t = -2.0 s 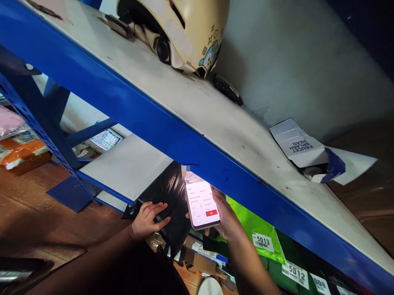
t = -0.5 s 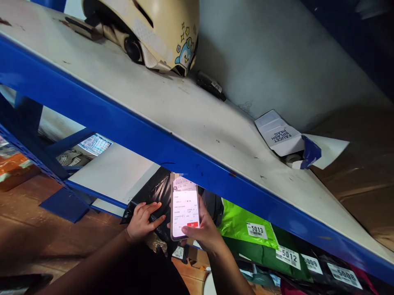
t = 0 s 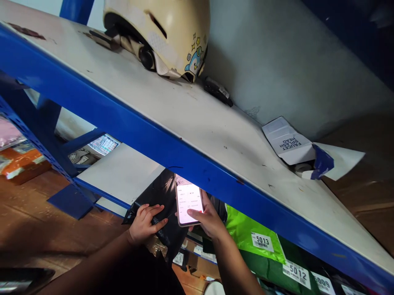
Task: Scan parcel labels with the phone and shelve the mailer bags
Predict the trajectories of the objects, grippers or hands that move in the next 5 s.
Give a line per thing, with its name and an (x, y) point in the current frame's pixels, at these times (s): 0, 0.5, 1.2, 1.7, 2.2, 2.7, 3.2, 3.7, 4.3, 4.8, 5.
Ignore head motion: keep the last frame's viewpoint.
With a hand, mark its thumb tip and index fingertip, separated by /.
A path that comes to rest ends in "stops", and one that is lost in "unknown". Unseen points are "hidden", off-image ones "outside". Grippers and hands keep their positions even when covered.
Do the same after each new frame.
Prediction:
smartphone: (189, 199) (189, 199) (191, 203) (193, 204) (192, 203) (172, 193) (168, 186) (169, 187) (169, 188) (189, 190) (192, 190)
black mailer bag with white label: (160, 210) (159, 209) (160, 210) (161, 210) (166, 208) (173, 223) (179, 226) (181, 228) (181, 227) (173, 220) (174, 224)
left hand: (160, 219)/(167, 219) (160, 218)/(167, 219) (160, 217)/(167, 220) (160, 218)/(167, 219) (165, 221)/(172, 220) (182, 240)/(186, 234) (187, 247)/(187, 233) (186, 244)/(187, 234) (182, 242)/(185, 235) (176, 242)/(186, 234) (176, 245)/(184, 236)
right hand: (187, 212)/(193, 183) (186, 212)/(194, 181) (190, 217)/(190, 188) (191, 216)/(197, 184) (190, 214)/(197, 185) (168, 192)/(178, 181) (164, 182)/(180, 174) (165, 184)/(181, 174) (167, 185)/(181, 174) (188, 195)/(182, 182) (192, 195)/(185, 189)

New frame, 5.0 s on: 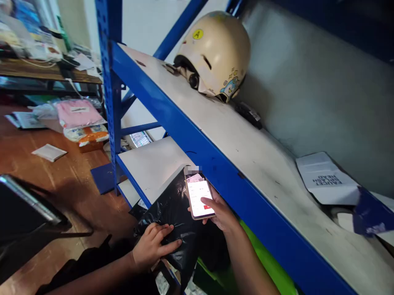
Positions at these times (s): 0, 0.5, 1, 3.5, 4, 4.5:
smartphone: (199, 193) (202, 201) (198, 205) (203, 239) (199, 236) (197, 239)
black mailer bag with white label: (174, 225) (168, 220) (162, 215) hidden (143, 195) (148, 192)
left hand: (169, 245)/(179, 241) (151, 230)/(170, 234) (139, 221)/(156, 230) unknown
right hand: (198, 196)/(193, 191) (204, 206)/(196, 191) (202, 214)/(192, 191) (203, 251)/(212, 224) (201, 248)/(206, 222) (194, 245)/(204, 226)

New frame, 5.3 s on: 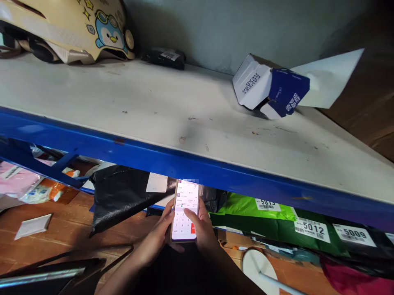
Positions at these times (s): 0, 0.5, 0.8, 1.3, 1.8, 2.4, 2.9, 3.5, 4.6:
smartphone: (185, 211) (183, 211) (182, 211) (182, 212) (182, 214) (182, 219) stops
left hand: (176, 209)/(176, 194) (176, 209)/(176, 196) (174, 210)/(178, 198) (174, 211)/(177, 198) (174, 224)/(177, 200) (171, 231)/(178, 204) (172, 232)/(171, 202) (174, 229)/(174, 203) (172, 228)/(176, 202)
right hand: (185, 208)/(188, 197) (187, 212)/(187, 198) (183, 219)/(185, 198) (183, 220)/(184, 200) (184, 222)/(186, 199) (178, 232)/(183, 206) (185, 235)/(181, 206) (186, 240)/(181, 206) (191, 221)/(183, 209)

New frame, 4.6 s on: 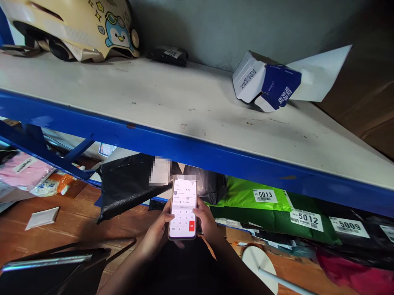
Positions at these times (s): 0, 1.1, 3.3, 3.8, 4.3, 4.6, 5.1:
smartphone: (183, 208) (188, 202) hidden hidden hidden hidden hidden
left hand: (174, 214)/(177, 193) (147, 201)/(141, 182) outside unknown
right hand: (191, 209)/(185, 198) (194, 222)/(191, 188) unknown

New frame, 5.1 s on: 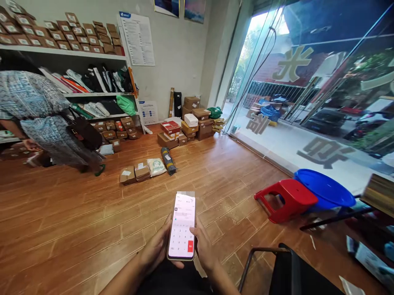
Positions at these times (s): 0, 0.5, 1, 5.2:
smartphone: (183, 227) (177, 203) (161, 179) (169, 153)
left hand: (173, 220)/(175, 207) (169, 208)/(170, 190) (157, 178)/(160, 170) unknown
right hand: (189, 224)/(183, 211) (184, 203)/(178, 193) (161, 187)/(163, 172) (170, 151)/(169, 153)

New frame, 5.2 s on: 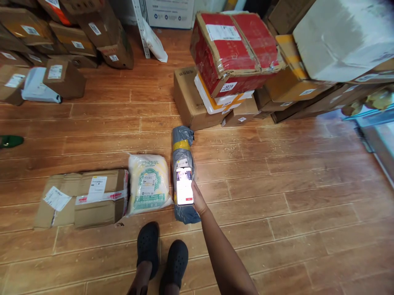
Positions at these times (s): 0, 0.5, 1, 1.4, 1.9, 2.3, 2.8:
smartphone: (185, 186) (182, 196) (167, 219) (163, 221) (168, 220) (172, 216) (173, 213)
right hand: (191, 181)/(186, 177) (183, 215)/(183, 187) (164, 240)/(170, 207) (159, 242)/(168, 209) (164, 240)/(173, 208) (169, 237)/(177, 205) (170, 234)/(178, 201)

